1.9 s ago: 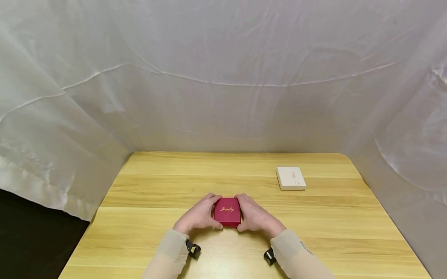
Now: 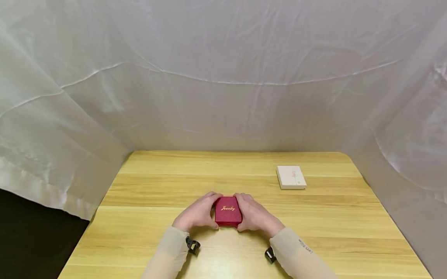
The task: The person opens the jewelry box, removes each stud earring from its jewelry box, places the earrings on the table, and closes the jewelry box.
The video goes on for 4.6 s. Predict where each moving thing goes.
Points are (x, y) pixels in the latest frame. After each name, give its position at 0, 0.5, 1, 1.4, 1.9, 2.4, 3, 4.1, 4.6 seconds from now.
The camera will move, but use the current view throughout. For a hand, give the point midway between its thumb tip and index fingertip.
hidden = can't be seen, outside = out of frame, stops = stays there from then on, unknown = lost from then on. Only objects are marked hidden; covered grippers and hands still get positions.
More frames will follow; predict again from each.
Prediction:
red jewelry box lid with gold lettering: (228, 208) (228, 209) (228, 209) (229, 208) (229, 207) (229, 206) (229, 207) (216, 192) (194, 181)
red jewelry box base with black cushion: (228, 223) (228, 223) (228, 223) (229, 223) (229, 222) (229, 222) (229, 222) (228, 213) (227, 211)
left hand: (224, 212) (222, 212) (223, 212) (223, 211) (222, 209) (223, 208) (223, 208) (210, 195) (190, 184)

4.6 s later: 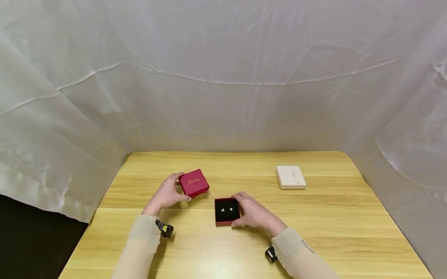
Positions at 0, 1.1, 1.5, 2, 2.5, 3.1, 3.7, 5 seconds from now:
red jewelry box lid with gold lettering: (193, 182) (184, 177) stops
left hand: (189, 185) (179, 180) (176, 178) (178, 179) (196, 186) (217, 203) (224, 208) (225, 211)

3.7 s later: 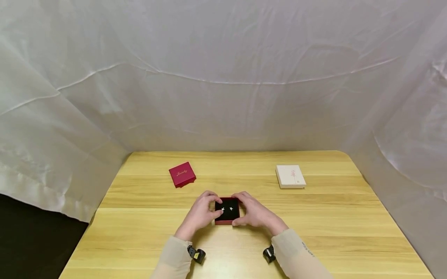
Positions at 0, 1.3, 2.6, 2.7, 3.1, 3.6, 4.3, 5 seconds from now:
small silver stud earring: (223, 209) (223, 209) (216, 207) (211, 205) (190, 201) (170, 202) (162, 207) (162, 207)
left hand: (223, 208) (224, 210) (218, 207) (213, 205) (191, 200) (170, 199) (163, 207) (163, 207)

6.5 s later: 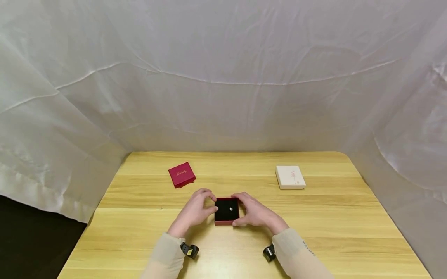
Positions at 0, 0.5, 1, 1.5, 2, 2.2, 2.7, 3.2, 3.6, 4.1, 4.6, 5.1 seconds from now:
small silver stud earring: (231, 209) (231, 209) (231, 209) (231, 209) (231, 209) (230, 209) (231, 210) (231, 211) (231, 211) (228, 209) (211, 206) (179, 204)
left hand: (218, 205) (229, 209) (231, 209) (232, 210) (232, 210) (232, 210) (232, 210) (232, 211) (232, 212) (228, 209) (212, 205) (180, 203)

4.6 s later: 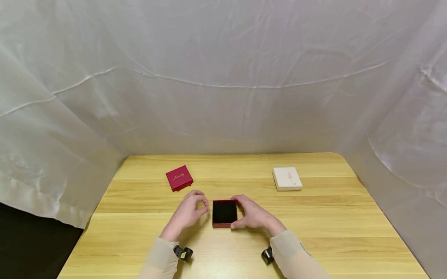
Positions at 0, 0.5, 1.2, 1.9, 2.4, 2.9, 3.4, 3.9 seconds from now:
small silver stud earring: (209, 208) (177, 207) (154, 211) (155, 212) (155, 211) hidden hidden hidden
left hand: (210, 208) (177, 206) (154, 210) (154, 212) (155, 211) (153, 200) (165, 185) (173, 178)

